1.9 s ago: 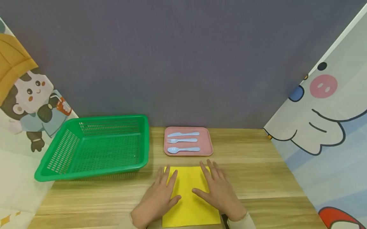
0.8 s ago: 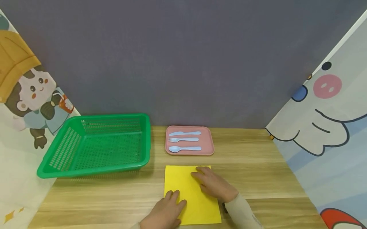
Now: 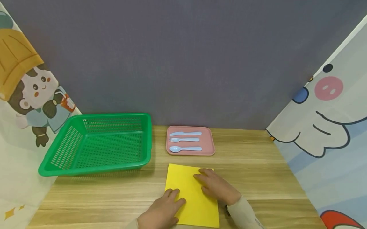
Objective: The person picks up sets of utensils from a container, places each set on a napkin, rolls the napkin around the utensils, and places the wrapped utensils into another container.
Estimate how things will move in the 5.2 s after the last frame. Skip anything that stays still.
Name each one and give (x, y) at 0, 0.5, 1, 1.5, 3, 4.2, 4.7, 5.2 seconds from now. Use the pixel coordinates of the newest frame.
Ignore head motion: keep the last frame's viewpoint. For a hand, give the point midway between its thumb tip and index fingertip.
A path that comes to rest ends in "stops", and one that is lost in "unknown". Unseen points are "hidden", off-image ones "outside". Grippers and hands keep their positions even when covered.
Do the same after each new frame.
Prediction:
left hand: (183, 216) (180, 214) (177, 210) (179, 208) (179, 203) (175, 166) (174, 162) (173, 162)
right hand: (200, 183) (200, 188) (202, 192) (202, 195) (203, 202) (196, 154) (187, 149) (187, 150)

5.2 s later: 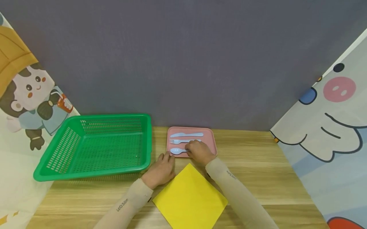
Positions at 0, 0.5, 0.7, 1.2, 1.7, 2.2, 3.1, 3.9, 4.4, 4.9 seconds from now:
light blue plastic spoon: (185, 151) (186, 149) (187, 149) (189, 159) (191, 167) (188, 174) (184, 176) stops
left hand: (174, 165) (174, 165) (174, 169) (177, 189) (177, 201) (177, 203) (176, 206) (176, 205) (177, 193) (177, 172)
right hand: (189, 153) (189, 151) (191, 152) (195, 163) (196, 174) (189, 178) (185, 178) (185, 178) (191, 175) (197, 164)

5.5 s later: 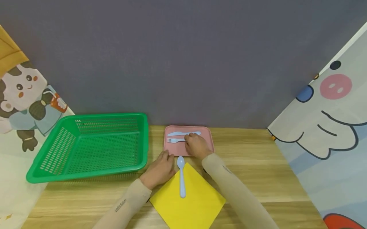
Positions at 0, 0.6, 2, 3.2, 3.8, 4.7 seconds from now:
light blue plastic fork: (182, 140) (180, 140) (187, 143) (190, 172) stops
left hand: (174, 164) (174, 163) (176, 177) (176, 203) stops
right hand: (188, 143) (184, 142) (194, 147) (192, 177) stops

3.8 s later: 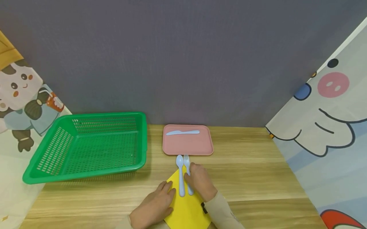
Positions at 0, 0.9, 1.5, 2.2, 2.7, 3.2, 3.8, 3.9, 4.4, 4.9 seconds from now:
light blue plastic knife: (183, 132) (183, 132) (183, 132) (183, 132) (183, 132) (182, 132) (182, 133) (182, 134) (183, 132) (190, 136)
left hand: (174, 203) (174, 203) (175, 196) (174, 165) (176, 161) (176, 161) (176, 162) (176, 162) stops
right hand: (191, 176) (190, 175) (193, 174) (199, 153) (194, 133) (189, 134) (190, 134) (190, 134) (190, 132) (197, 143)

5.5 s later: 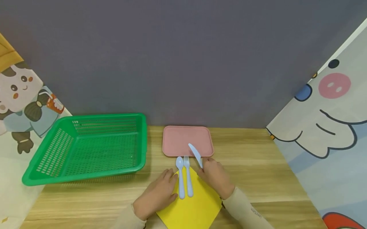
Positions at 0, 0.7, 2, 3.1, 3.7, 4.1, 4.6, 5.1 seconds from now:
light blue plastic knife: (200, 160) (196, 176) (194, 178) (193, 165) stops
left hand: (178, 187) (178, 199) (176, 201) (171, 210) (171, 216) (172, 223) (172, 221) (167, 207)
right hand: (206, 170) (199, 188) (200, 187) (201, 198) (205, 211) (208, 226) (208, 216) (212, 208)

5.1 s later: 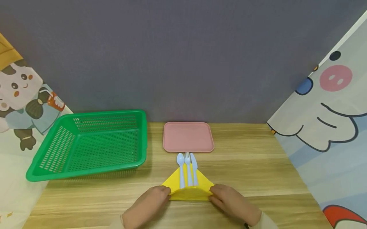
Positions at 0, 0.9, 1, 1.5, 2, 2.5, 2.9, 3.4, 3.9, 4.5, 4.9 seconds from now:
yellow napkin: (188, 191) (187, 182) (187, 182) (188, 182) (187, 181) (188, 180) (188, 174) stops
left hand: (168, 202) (165, 192) (165, 191) (167, 184) (177, 193) (181, 184) (190, 186) (192, 188) stops
right hand: (213, 202) (211, 188) (210, 188) (207, 183) (204, 187) (198, 185) (199, 185) (201, 185) (202, 185) (203, 183) (203, 181)

